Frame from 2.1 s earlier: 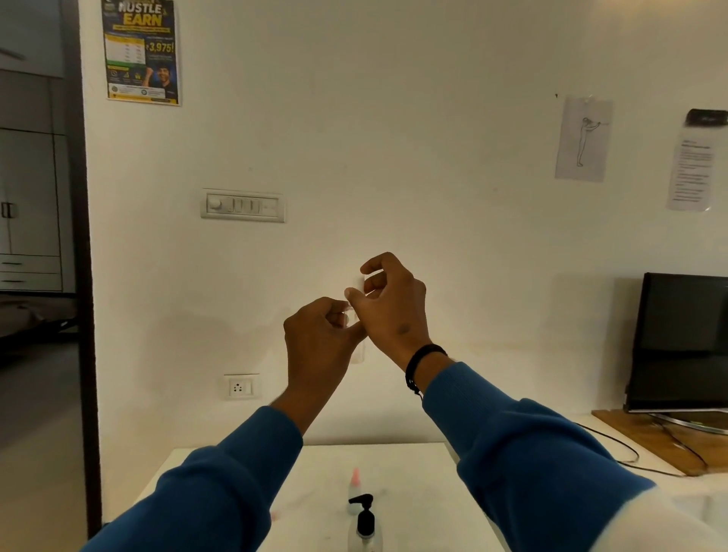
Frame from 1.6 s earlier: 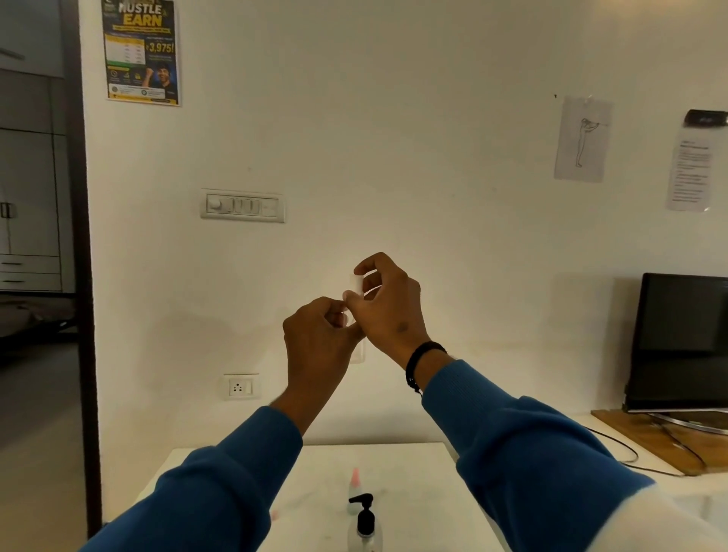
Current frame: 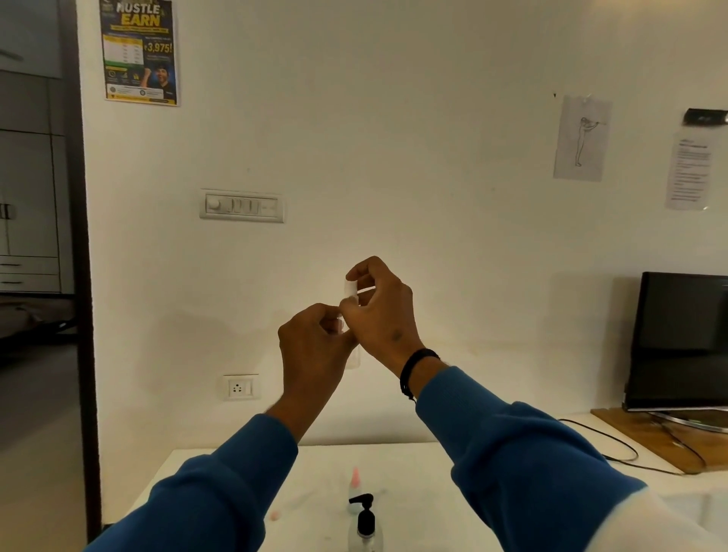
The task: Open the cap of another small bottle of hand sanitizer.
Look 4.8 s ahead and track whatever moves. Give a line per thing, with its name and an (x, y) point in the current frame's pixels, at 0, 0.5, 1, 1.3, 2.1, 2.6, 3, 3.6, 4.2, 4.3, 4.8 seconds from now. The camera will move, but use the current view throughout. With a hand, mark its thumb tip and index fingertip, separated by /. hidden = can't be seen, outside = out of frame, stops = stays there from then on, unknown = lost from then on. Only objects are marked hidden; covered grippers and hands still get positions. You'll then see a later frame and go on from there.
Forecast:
small clear plastic bottle: (350, 341) (351, 343) (354, 347) (355, 345) (359, 350) (354, 346) (353, 342) (348, 337) (337, 363) (331, 375) (300, 465)
white spray cap with dip tube: (350, 293) (352, 292) (355, 297) (358, 297) (362, 300) (369, 280) (392, 257) (423, 251) (389, 331) (379, 354) (326, 499)
left hand: (360, 315)/(345, 318) (360, 318)/(347, 322) (351, 330)/(349, 336) (366, 324)/(355, 329) (373, 324)/(354, 331) (372, 328)/(349, 329) (372, 327)/(348, 323) (366, 324)/(341, 317) (353, 354)/(328, 339) (347, 367)/(321, 351) (313, 468)/(299, 447)
right hand: (345, 298)/(350, 277) (343, 298)/(347, 279) (346, 306)/(345, 285) (352, 301)/(355, 282) (346, 304)/(366, 283) (361, 283)/(372, 261) (380, 255)/(396, 237) (402, 244)/(419, 238) (376, 324)/(396, 329) (366, 349)/(387, 353) (318, 484)/(330, 489)

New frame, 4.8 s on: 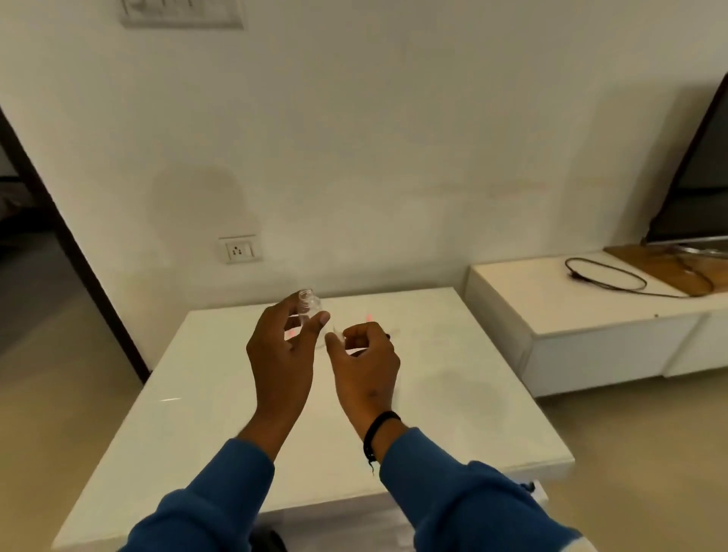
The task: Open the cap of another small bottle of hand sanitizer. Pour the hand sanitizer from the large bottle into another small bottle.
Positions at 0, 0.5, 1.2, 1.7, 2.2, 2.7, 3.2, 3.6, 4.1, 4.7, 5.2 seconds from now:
small clear plastic bottle: (307, 312) (320, 353) (331, 367) (336, 364) (352, 352) (360, 339) (372, 324) (372, 322) (368, 323) stops
white spray cap with dip tube: (341, 341) (331, 409) (337, 414) hidden hidden hidden hidden hidden hidden hidden hidden
left hand: (323, 314)/(303, 294) (331, 357)/(319, 342) (342, 370)/(332, 358) (345, 367)/(337, 354) (360, 354)/(353, 339) (367, 341)/(360, 320) (378, 326)/(368, 308) (375, 329)/(369, 305) (372, 334)/(365, 312) (371, 334)/(359, 317) (369, 339)/(357, 322)
right hand: (330, 329)/(344, 332) (325, 401)/(333, 399) (326, 407)/(338, 407) (336, 419)/(344, 417) (369, 364)/(400, 341) (380, 338)/(389, 326) (386, 329)/(399, 305) (384, 329)/(401, 305) (391, 319)/(394, 306) (394, 308)/(393, 308) (394, 310)/(393, 310)

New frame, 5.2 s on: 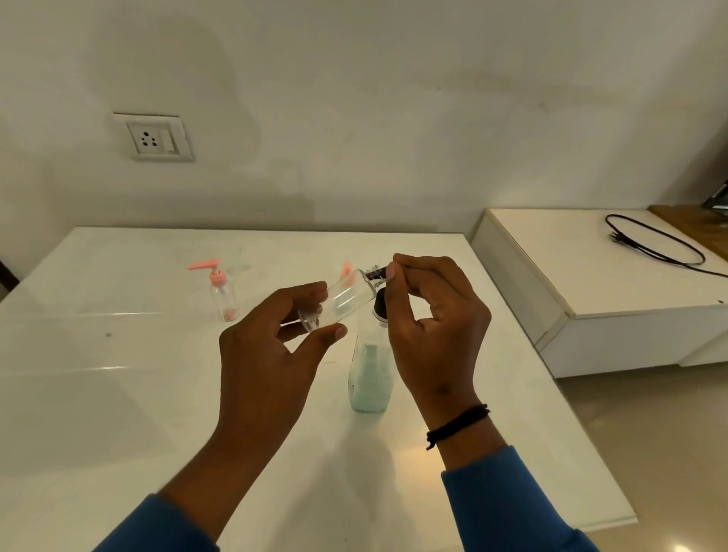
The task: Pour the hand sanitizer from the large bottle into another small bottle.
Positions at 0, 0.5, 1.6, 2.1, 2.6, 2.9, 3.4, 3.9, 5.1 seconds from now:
left hand: (344, 324)/(322, 284) (342, 332)/(319, 292) (339, 336)/(321, 295) (344, 336)/(325, 294) stops
right hand: (399, 270)/(396, 268) (404, 271)/(399, 273) (398, 274)/(390, 276) (397, 272)/(390, 268) (404, 277)/(391, 272) (406, 278)/(395, 269) (408, 273)/(396, 265) (411, 275)/(399, 267) (409, 286)/(397, 268)

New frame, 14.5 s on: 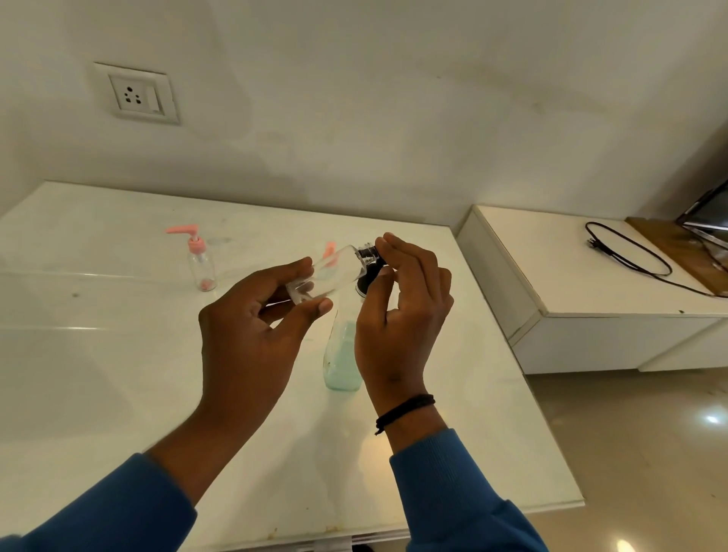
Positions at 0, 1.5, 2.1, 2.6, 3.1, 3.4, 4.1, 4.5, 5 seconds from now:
small clear plastic bottle: (326, 274) (327, 276) (324, 277) (330, 274) (327, 267) (326, 266) (320, 261) stops
left hand: (326, 298)/(307, 260) (325, 302)/(307, 262) (324, 303)/(305, 264) (328, 298)/(311, 258) (322, 287)/(308, 251) (319, 286)/(306, 248) (310, 281)/(296, 234) (300, 272)/(282, 242) (300, 270)/(284, 246)

